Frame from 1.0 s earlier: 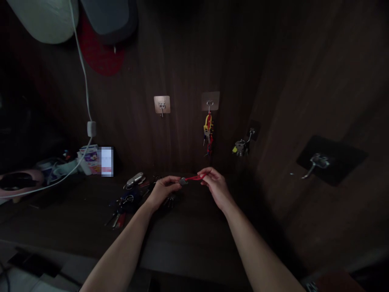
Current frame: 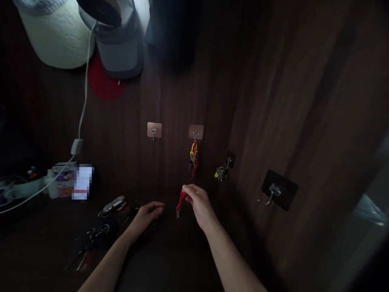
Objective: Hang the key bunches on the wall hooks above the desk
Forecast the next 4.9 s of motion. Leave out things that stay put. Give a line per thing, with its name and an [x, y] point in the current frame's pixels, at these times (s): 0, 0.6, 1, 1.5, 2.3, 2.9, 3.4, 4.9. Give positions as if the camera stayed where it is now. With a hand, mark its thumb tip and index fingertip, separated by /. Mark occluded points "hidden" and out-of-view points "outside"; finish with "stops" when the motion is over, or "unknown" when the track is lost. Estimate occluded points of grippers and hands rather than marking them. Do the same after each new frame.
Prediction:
silver key with red loop: [181, 203] [200, 165] [195, 151] [195, 155] stops
key with orange cord loop: [192, 200] [192, 200] [192, 200] [192, 200] [192, 200] [192, 200] [177, 208] [189, 202]
left hand: [164, 209]/[165, 206] [165, 209]/[166, 207] [165, 210]/[166, 207] [164, 211]/[166, 208] [164, 212]/[166, 207] [157, 202]/[157, 200] [156, 207]/[158, 201] [182, 209]/[183, 205]
right hand: [183, 187]/[183, 192] [203, 153]/[200, 148] [195, 145]/[195, 137] [193, 149]/[195, 146] [202, 183]/[202, 179] [201, 201]/[200, 197] [185, 208]/[180, 206] [192, 195]/[194, 194]

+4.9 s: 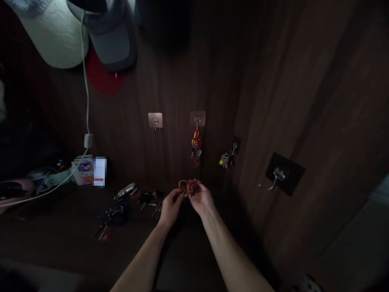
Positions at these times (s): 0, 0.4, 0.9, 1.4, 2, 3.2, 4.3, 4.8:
key with orange cord loop: [188, 187] [187, 187] [187, 188] [190, 194] [187, 189] [172, 191] [197, 130] [198, 142]
left hand: [185, 194]/[186, 191] [183, 194]/[186, 193] [182, 194]/[184, 193] [182, 194]/[183, 193] [186, 196]/[187, 190] [166, 184]/[167, 184] [181, 195]/[183, 197] [182, 196]/[184, 198]
right hand: [195, 182]/[197, 181] [196, 181]/[197, 179] [195, 182]/[196, 181] [199, 190]/[200, 190] [188, 184]/[189, 190] [175, 193]/[174, 196] [200, 122]/[197, 123] [200, 135]/[198, 138]

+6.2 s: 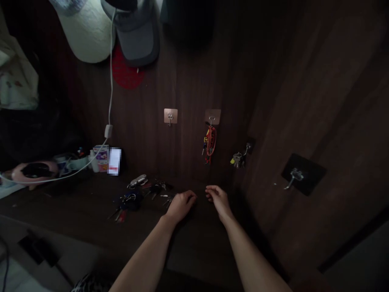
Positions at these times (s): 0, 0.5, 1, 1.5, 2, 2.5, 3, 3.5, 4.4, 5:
small bunch of silver keys: [167, 200] [167, 200] [167, 200] [167, 200] [167, 200] [167, 200] [192, 201] [194, 198] [193, 190] [196, 190]
left hand: [194, 197]/[198, 199] [176, 187]/[177, 181] [182, 196]/[179, 188] [181, 188]/[182, 185] [173, 188]/[174, 187] [163, 182]/[167, 179] [192, 195]/[194, 195] [192, 191]/[194, 193] [192, 188]/[191, 189] [193, 187]/[192, 190]
right hand: [208, 189]/[207, 188] [204, 191]/[201, 191] [202, 192]/[200, 192] [202, 192]/[200, 192] [190, 201]/[187, 201] [188, 204]/[186, 204] [196, 193]/[194, 195] [197, 190]/[196, 192] [192, 192]/[194, 190] [193, 192]/[194, 193]

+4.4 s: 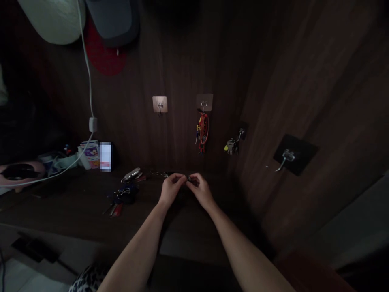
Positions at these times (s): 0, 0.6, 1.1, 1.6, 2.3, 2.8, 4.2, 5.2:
small bunch of silver keys: [187, 179] [190, 179] [201, 175] [219, 154] [231, 145] [232, 149] [230, 146] [230, 146]
keys with black strap: [166, 174] [166, 174] [166, 174] [166, 174] [166, 174] [166, 174] hidden [185, 183]
left hand: [186, 177]/[186, 179] [187, 177]/[186, 179] [185, 175]/[184, 175] [192, 191]/[194, 193] [192, 191]/[194, 193] [191, 191]/[194, 193] [174, 178]/[176, 175] [180, 180]/[180, 171]
right hand: [186, 182]/[189, 179] [187, 181]/[188, 183] [199, 172]/[198, 174] [221, 149]/[217, 149] [230, 143]/[228, 144] [228, 157]/[228, 157] [200, 179]/[199, 183] [199, 179]/[197, 183]

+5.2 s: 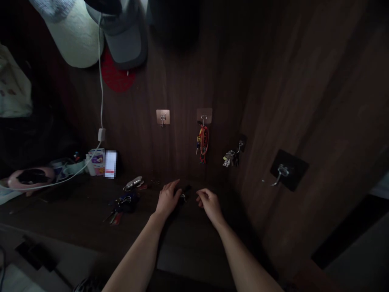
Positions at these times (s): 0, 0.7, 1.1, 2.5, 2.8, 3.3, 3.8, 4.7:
keys with black strap: [184, 194] [194, 191] [198, 193] [205, 139] [204, 139] [204, 137] [204, 133] [203, 140]
left hand: [180, 190]/[180, 181] [191, 195]/[195, 189] [194, 198]/[199, 192] [181, 193]/[185, 192] stops
right hand: [198, 190]/[197, 194] [197, 188]/[193, 189] [200, 186]/[199, 189] [205, 130]/[204, 131] [204, 132]/[203, 133] [204, 137]/[205, 137] [204, 131]/[203, 125] [204, 151]/[204, 139]

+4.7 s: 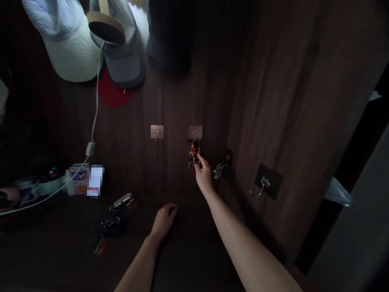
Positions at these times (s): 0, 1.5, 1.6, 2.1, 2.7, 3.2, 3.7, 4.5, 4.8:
keys with black fob: hidden [175, 221] [176, 220] [181, 214] [178, 209] [179, 208] [184, 211] stops
left hand: [175, 209]/[179, 209] [171, 209]/[178, 209] [172, 209]/[178, 208] [182, 207]/[182, 209] [173, 199]/[173, 202] [173, 200]/[174, 202] [166, 212]/[167, 208] [163, 206]/[158, 198] [163, 206]/[158, 199]
right hand: [197, 165]/[196, 154] [189, 213]/[187, 215] [190, 209]/[188, 214] [191, 203]/[189, 207] [181, 212]/[180, 207] [184, 209]/[183, 207] [189, 213]/[187, 209] [194, 211]/[190, 207] [194, 211]/[190, 207]

